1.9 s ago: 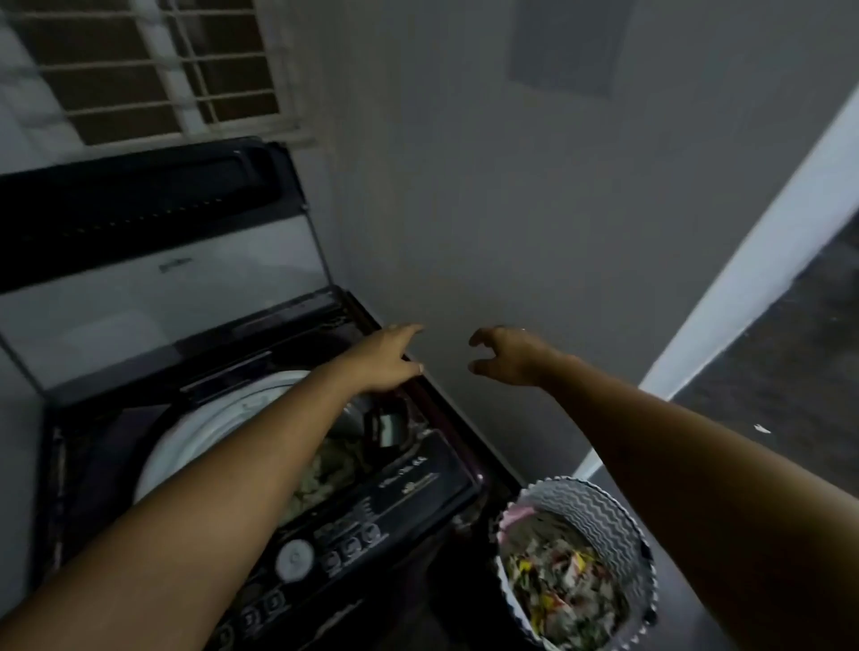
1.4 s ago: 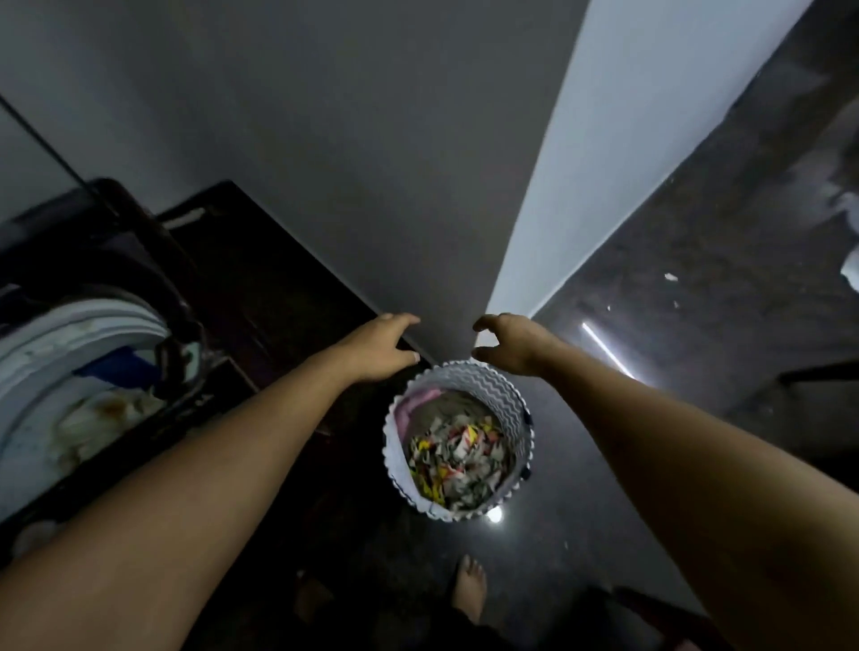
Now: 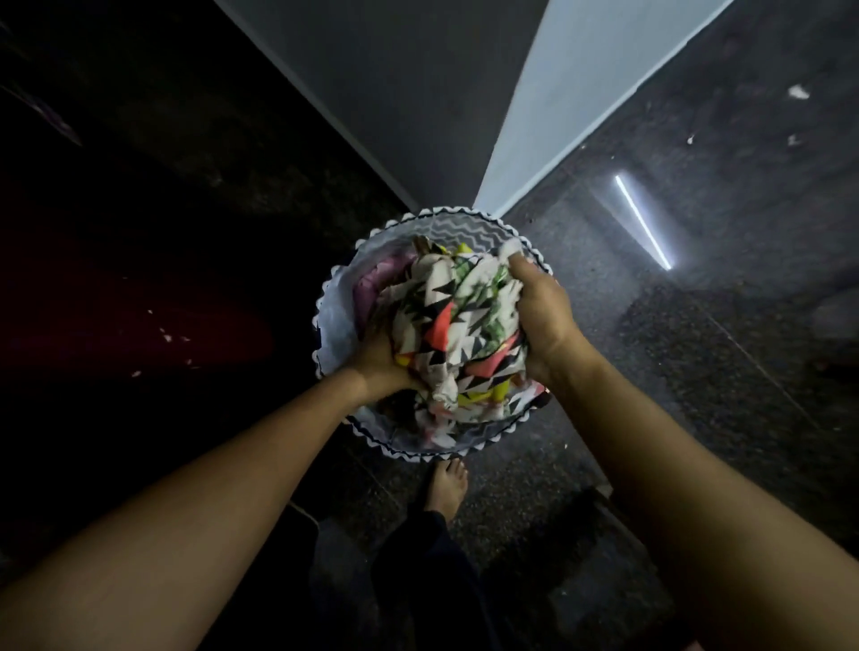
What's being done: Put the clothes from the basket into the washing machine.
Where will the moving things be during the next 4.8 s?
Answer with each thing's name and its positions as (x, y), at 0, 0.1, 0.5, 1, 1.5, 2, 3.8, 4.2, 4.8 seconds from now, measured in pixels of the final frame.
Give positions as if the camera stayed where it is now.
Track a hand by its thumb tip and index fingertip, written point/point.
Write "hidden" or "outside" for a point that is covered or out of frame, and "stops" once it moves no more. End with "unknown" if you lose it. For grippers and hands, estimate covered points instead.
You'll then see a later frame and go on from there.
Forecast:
multicolored patterned cloth: (459, 336) (468, 327) (432, 337) (461, 388) hidden hidden outside outside outside
left hand: (434, 388)/(406, 318) (421, 351)/(408, 310) (379, 307)/(392, 282) (377, 219)/(393, 159) unknown
right hand: (503, 257)/(471, 266) (528, 237)/(486, 258) (516, 361)/(521, 287) (662, 512)/(540, 263) unknown

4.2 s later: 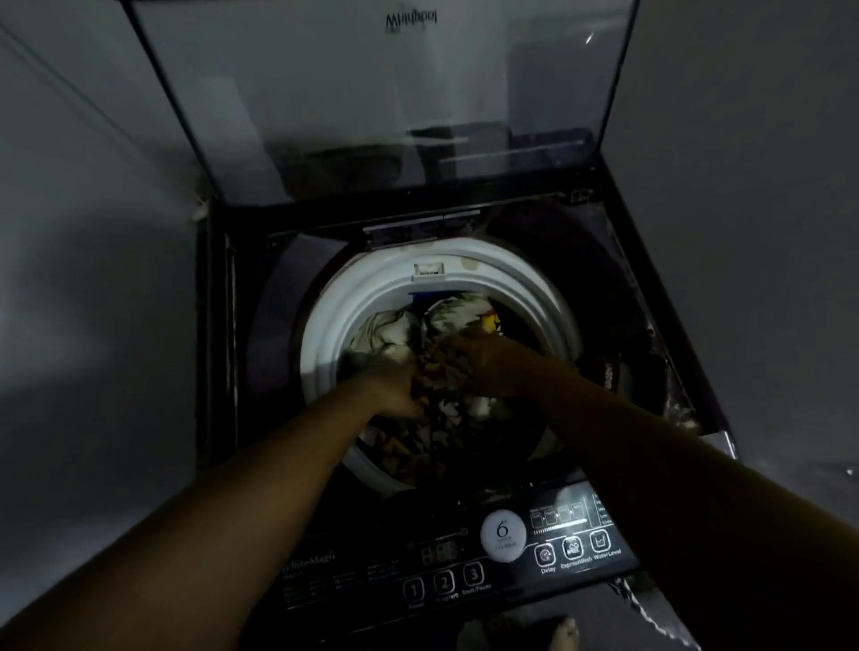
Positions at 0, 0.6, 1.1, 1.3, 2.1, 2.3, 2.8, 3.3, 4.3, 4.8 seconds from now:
multicolored patterned cloth: (440, 389) (451, 390) (477, 393) stops
khaki cloth: (653, 532) (653, 532) (653, 532) (653, 532) (653, 532) (653, 532) (653, 532) (660, 523) (708, 561) outside
left hand: (427, 422)/(418, 390) (416, 415)/(415, 390) (517, 292)/(513, 249) (654, 301)/(649, 256) (858, 578)/(835, 537) (765, 566)/(748, 536) (663, 532)/(651, 510) (635, 515)/(628, 506) (697, 536)/(687, 525) outside
right hand: (459, 383)/(447, 334) (499, 404)/(489, 384) (614, 298)/(603, 263) (731, 315)/(723, 271) outside (810, 594)/(793, 563) (675, 552)/(669, 531) (670, 515)/(652, 520) (734, 565)/(726, 561) outside

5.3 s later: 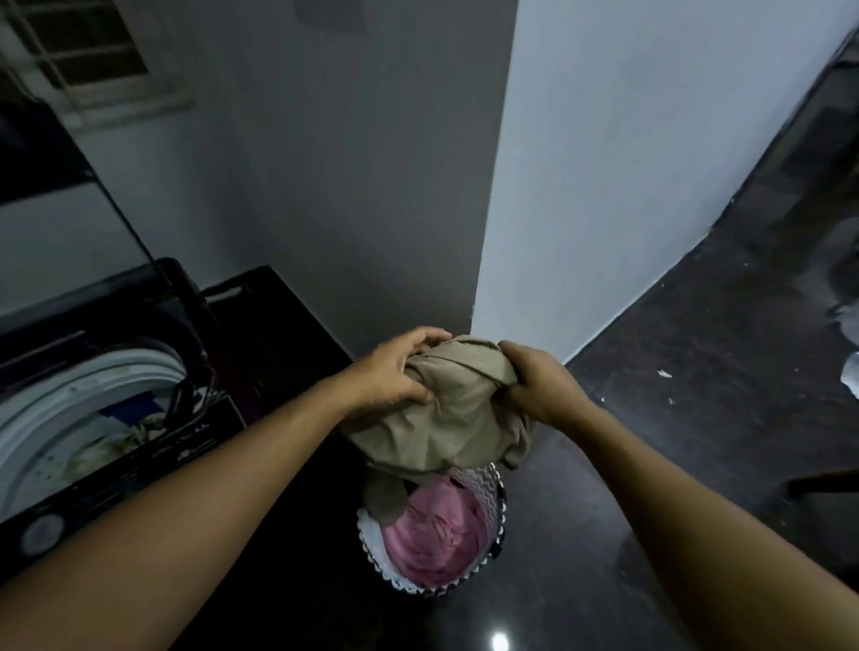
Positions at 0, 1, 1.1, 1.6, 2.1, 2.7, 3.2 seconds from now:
khaki cloth: (443, 409) (452, 327) (453, 322) (451, 375) (424, 330) (296, 247) (12, 191)
left hand: (427, 401)/(449, 341) (417, 278)/(417, 249) (421, 276)/(420, 242) (466, 341)/(400, 231) (398, 230)/(396, 229) (111, 106)/(187, 121) outside
right hand: (506, 389)/(496, 368) (490, 356)/(524, 268) (495, 328)/(516, 284) (468, 230)/(466, 214) (459, 343)/(475, 275) (442, 291)/(419, 289) (125, 35)/(80, 44)

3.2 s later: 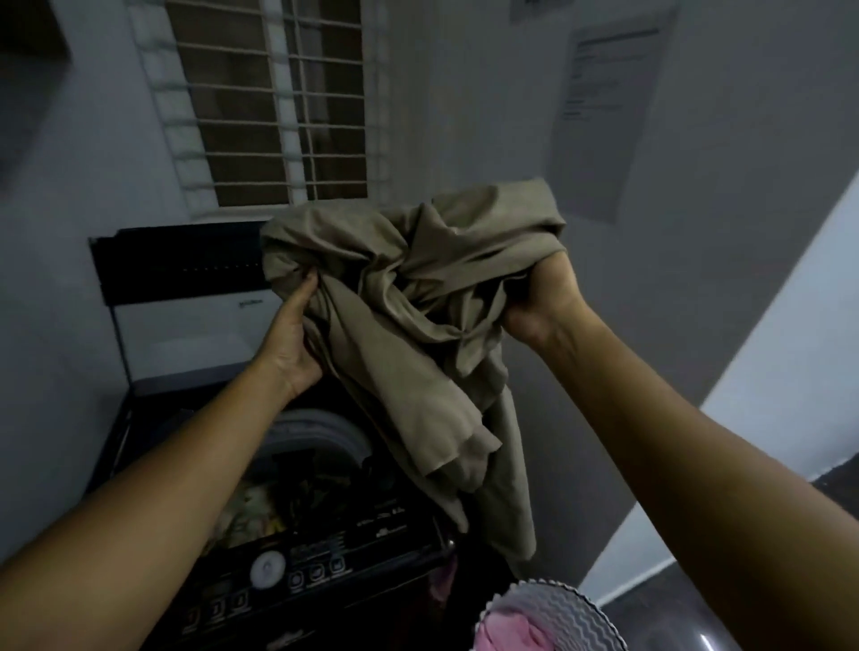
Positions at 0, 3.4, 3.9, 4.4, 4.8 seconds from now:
khaki cloth: (423, 315) hidden (276, 497) stops

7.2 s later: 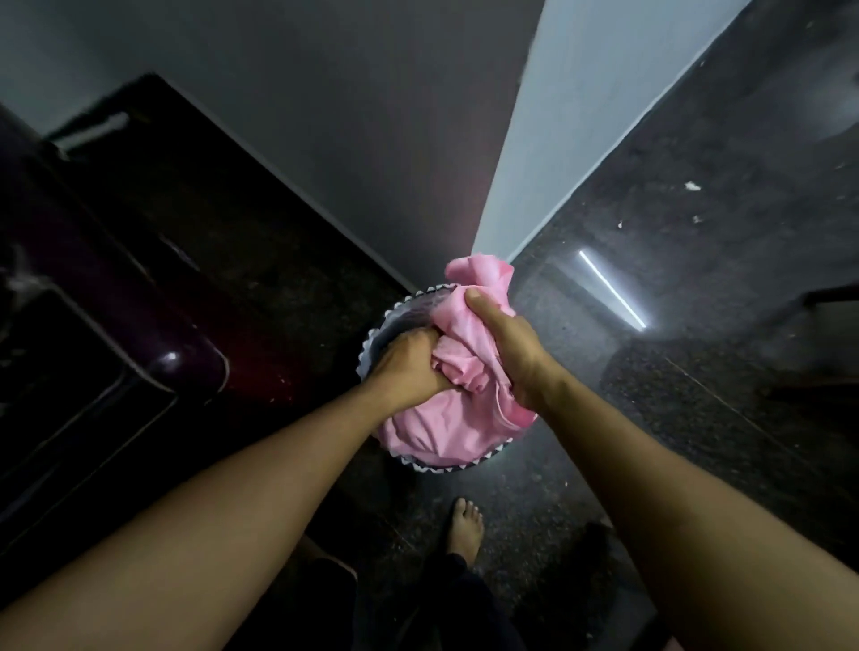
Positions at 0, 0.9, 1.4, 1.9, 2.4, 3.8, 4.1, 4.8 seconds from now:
pink satin cloth: (456, 376) outside hidden hidden outside hidden outside outside
right hand: (467, 297)/(457, 307) (584, 202)/(532, 117) unknown

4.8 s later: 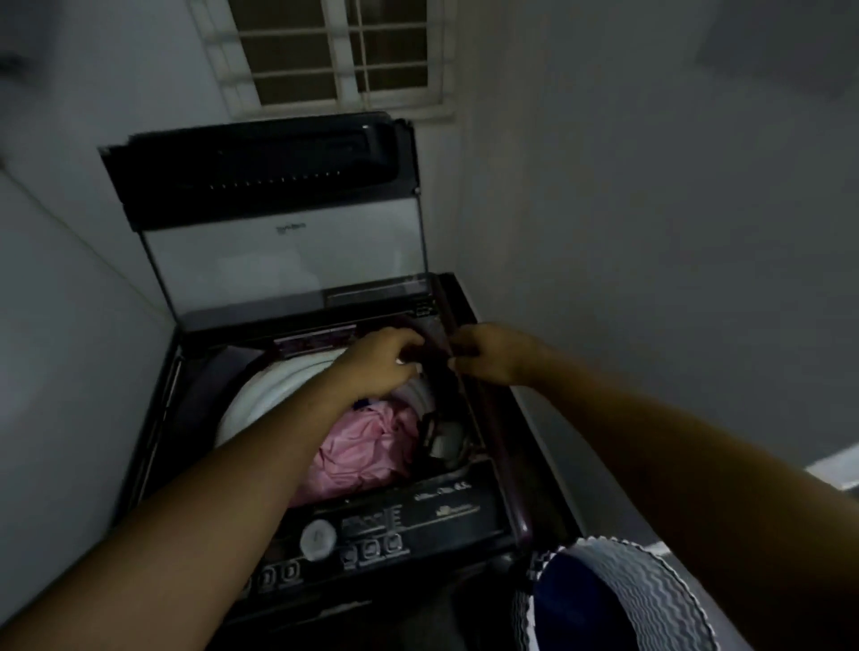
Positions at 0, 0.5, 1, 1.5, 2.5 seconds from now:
left hand: (414, 371)/(417, 344) (647, 504)/(641, 475) (623, 595)/(611, 583) (571, 587)/(541, 569) unknown
right hand: (452, 367)/(457, 356) (672, 516)/(673, 478) (652, 617)/(661, 615) (598, 615)/(607, 624) unknown

